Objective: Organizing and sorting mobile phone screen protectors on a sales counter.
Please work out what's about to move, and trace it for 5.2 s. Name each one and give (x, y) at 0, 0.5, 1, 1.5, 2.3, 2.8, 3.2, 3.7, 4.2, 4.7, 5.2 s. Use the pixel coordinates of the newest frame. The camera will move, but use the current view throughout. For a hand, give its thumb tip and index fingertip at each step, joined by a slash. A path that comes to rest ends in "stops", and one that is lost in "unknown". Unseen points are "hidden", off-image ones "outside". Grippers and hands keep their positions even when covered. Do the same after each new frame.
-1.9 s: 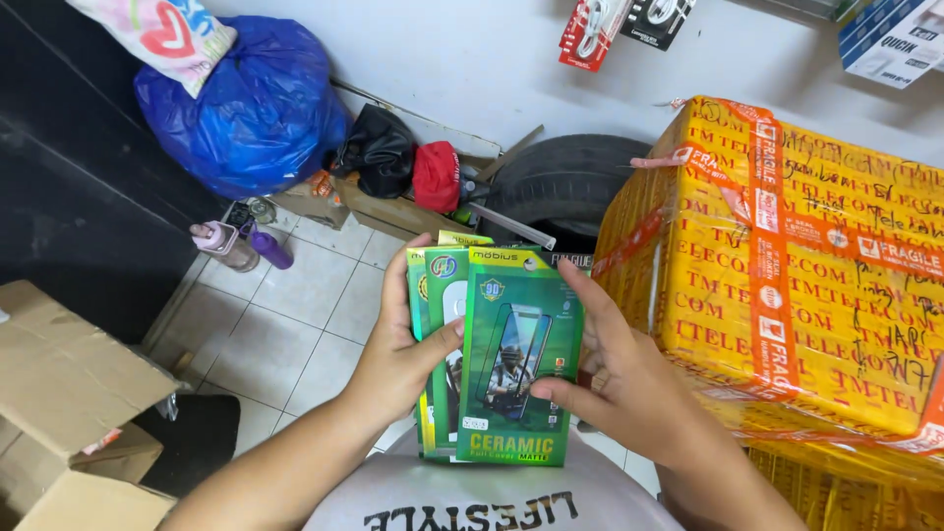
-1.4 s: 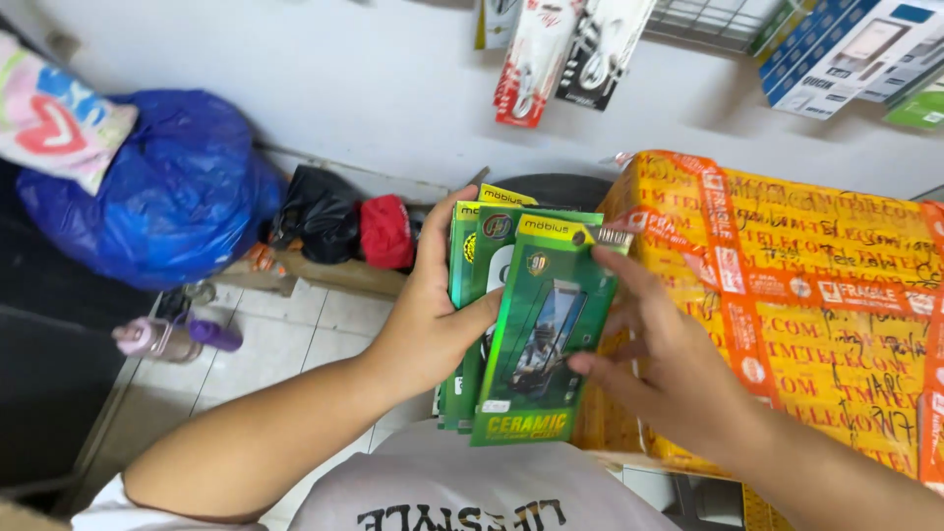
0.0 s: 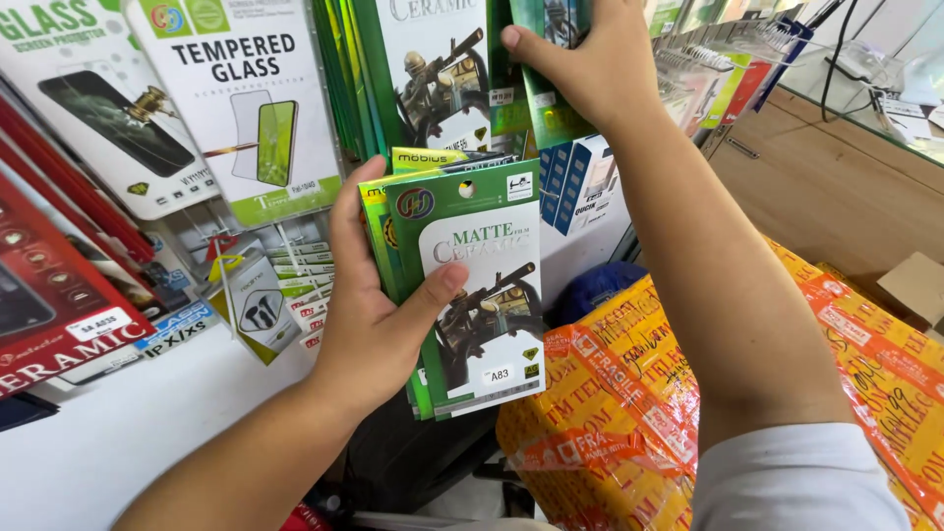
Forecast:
stack of green screen protector packs: (454, 288) (445, 284) (457, 259) (511, 239) (458, 243) (439, 246) (437, 234) (445, 219) (427, 212) (432, 204) (438, 206)
white-green matte protector pack A83: (472, 288) (467, 282) (488, 259) (591, 219) (560, 53) (525, 36) (525, 36) hidden hidden hidden hidden
green Mobius protector pack A76: hidden hidden hidden (500, 263) (459, 253) (442, 250) (512, 201) (565, 33) (528, 26) hidden hidden
white-green matte protector pack A21S: hidden hidden hidden hidden hidden hidden (427, 242) (448, 225) (427, 220) (515, 138) (548, 29)
left hand: (460, 264)/(381, 166) (452, 268)/(372, 169) (471, 246)/(387, 143) (564, 238)/(476, 128) (471, 239)/(379, 139) (457, 237)/(355, 134) (464, 203)/(375, 102) (441, 196)/(350, 99) (426, 188)/(333, 92) (458, 176)/(355, 73) (442, 182)/(342, 79)
right hand: (519, 41)/outside (485, 18)/(507, 20) unknown

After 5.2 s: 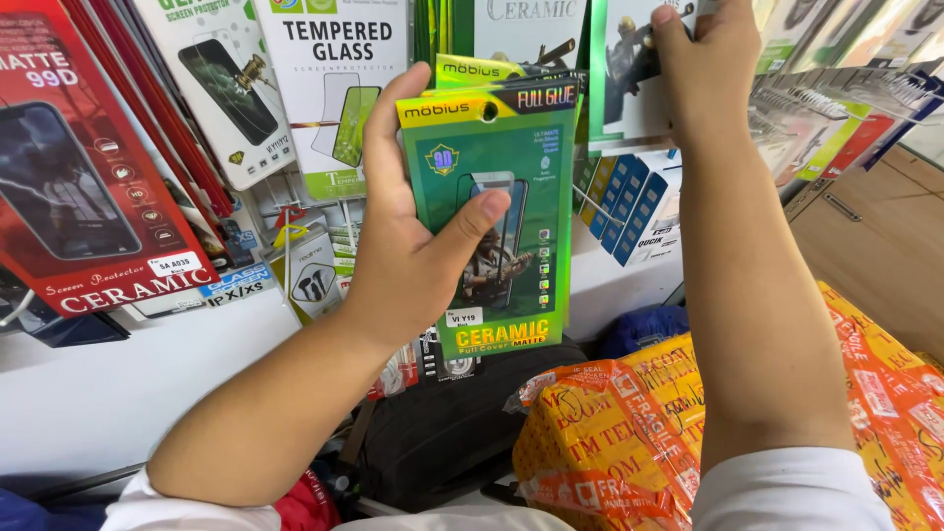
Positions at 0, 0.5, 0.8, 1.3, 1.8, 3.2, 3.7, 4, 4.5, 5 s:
stack of green screen protector packs: (494, 218) (469, 210) (498, 219) (491, 209) (494, 185) (478, 201) (444, 198) (391, 203) (410, 194) (427, 194)
green Mobius protector pack Y19: (496, 221) (525, 198) (658, 110) (639, 67) (604, 66) (604, 66) hidden hidden hidden hidden
green Mobius protector pack Reno 7Z: hidden (439, 181) (498, 223) (491, 212) (496, 192) hidden hidden hidden hidden hidden
green Mobius protector pack Realme 5 Pro: hidden hidden hidden hidden hidden (478, 205) (502, 168) (584, 98) (618, 42) hidden
green Mobius 9D protector pack: hidden hidden hidden hidden hidden hidden (417, 215) (384, 210) (403, 203) (577, 103)
left hand: (502, 194)/(424, 86) (502, 179)/(425, 75) (492, 180)/(425, 81) (483, 178)/(412, 70) (490, 158)/(415, 50) (492, 181)/(402, 65) (467, 167)/(373, 48) (383, 170)/(273, 86) (407, 164)/(304, 70) (415, 167)/(314, 73)
right hand: (666, 14)/outside (547, 189)/(584, 155) (693, 56)/(712, 37) (677, 5)/(703, 2) (541, 164)/(599, 156) unknown

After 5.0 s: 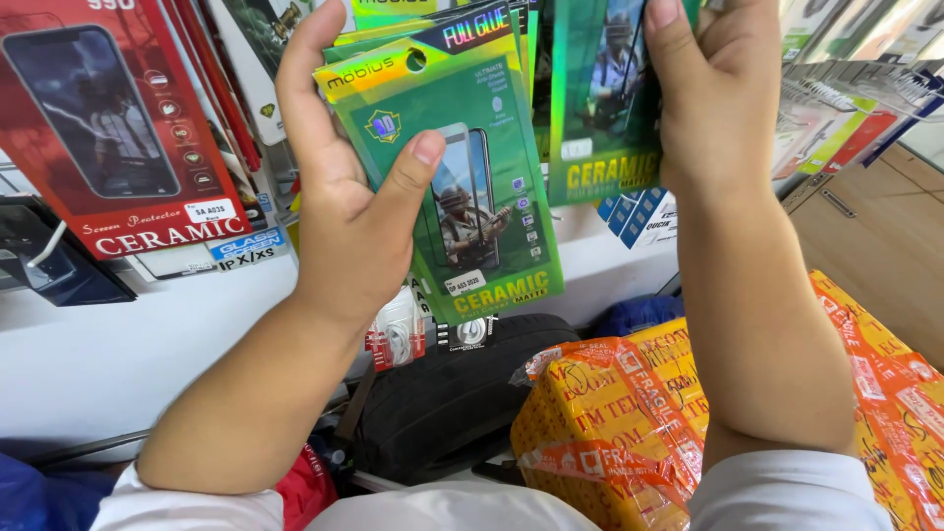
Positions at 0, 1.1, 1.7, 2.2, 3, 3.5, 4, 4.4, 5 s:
stack of green screen protector packs: (450, 170) (468, 179) (469, 175) (470, 171) (457, 177) (416, 172) (459, 159) (503, 167) (502, 168)
green Mobius 9D protector pack: (612, 81) hidden (584, 75) (584, 75) hidden hidden hidden hidden hidden
green Mobius protector pack A53: (450, 174) (537, 147) (665, 67) (667, 60) hidden hidden hidden hidden hidden
green Mobius protector pack A16: hidden (461, 193) (470, 179) (471, 176) (568, 106) (569, 76) hidden hidden hidden
white-green matte protector pack A10: hidden hidden hidden hidden (456, 184) (414, 175) (507, 145) (689, 73) (662, 73)
green Mobius protector pack Realme C3: hidden hidden hidden hidden hidden hidden (443, 194) (503, 167) (501, 170)
left hand: (440, 140)/(340, 35) (480, 141)/(392, 32) (464, 142)/(374, 42) (466, 142)/(378, 41) (470, 155)/(382, 41) (410, 149)/(297, 47) (478, 133)/(383, 29) (480, 136)/(399, 28) (470, 139)/(392, 22)
right hand: (649, 6)/outside (583, 108)/(624, 74) outside/(730, 27) outside/(746, 16) (591, 92)/(646, 70) (610, 33)/outside (526, 179)/(597, 89) (756, 3)/(770, 4) (701, 11)/(703, 30)

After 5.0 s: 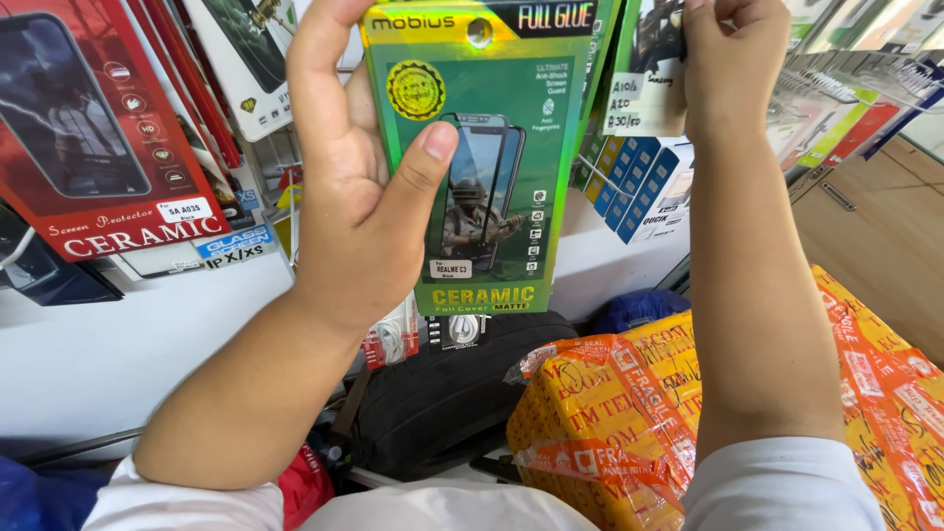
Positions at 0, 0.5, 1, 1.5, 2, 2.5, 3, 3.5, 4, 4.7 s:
stack of green screen protector packs: (484, 156) (469, 146) (473, 152) (478, 153) (438, 142) (365, 133) (453, 140) (468, 129) (467, 118) (567, 57)
white-green matte protector pack A10: (652, 56) (638, 61) (608, 73) hidden hidden hidden hidden hidden hidden hidden
green Mobius protector pack Realme C3: (484, 159) (509, 143) (687, 61) (648, 47) hidden hidden hidden hidden hidden hidden
green Mobius protector pack Y71: hidden (416, 159) (474, 155) (479, 156) (503, 139) (549, 56) (650, 25) hidden hidden hidden
green Mobius protector pack marked HW: hidden hidden hidden hidden (402, 136) (368, 136) (462, 145) (681, 44) (640, 44) hidden
left hand: (449, 127)/(363, 1) (472, 117)/(394, 3) (463, 130)/(374, 3) (464, 135)/(376, 11) (464, 145)/outside (351, 122)/(210, 28) (446, 138)/outside (454, 146)/(358, 39) (452, 140)/(358, 19) (552, 38)/outside
right hand: outside/(694, 11) (534, 140)/(609, 74) outside outside (520, 120)/(588, 52) outside (479, 168)/(563, 66) outside outside outside

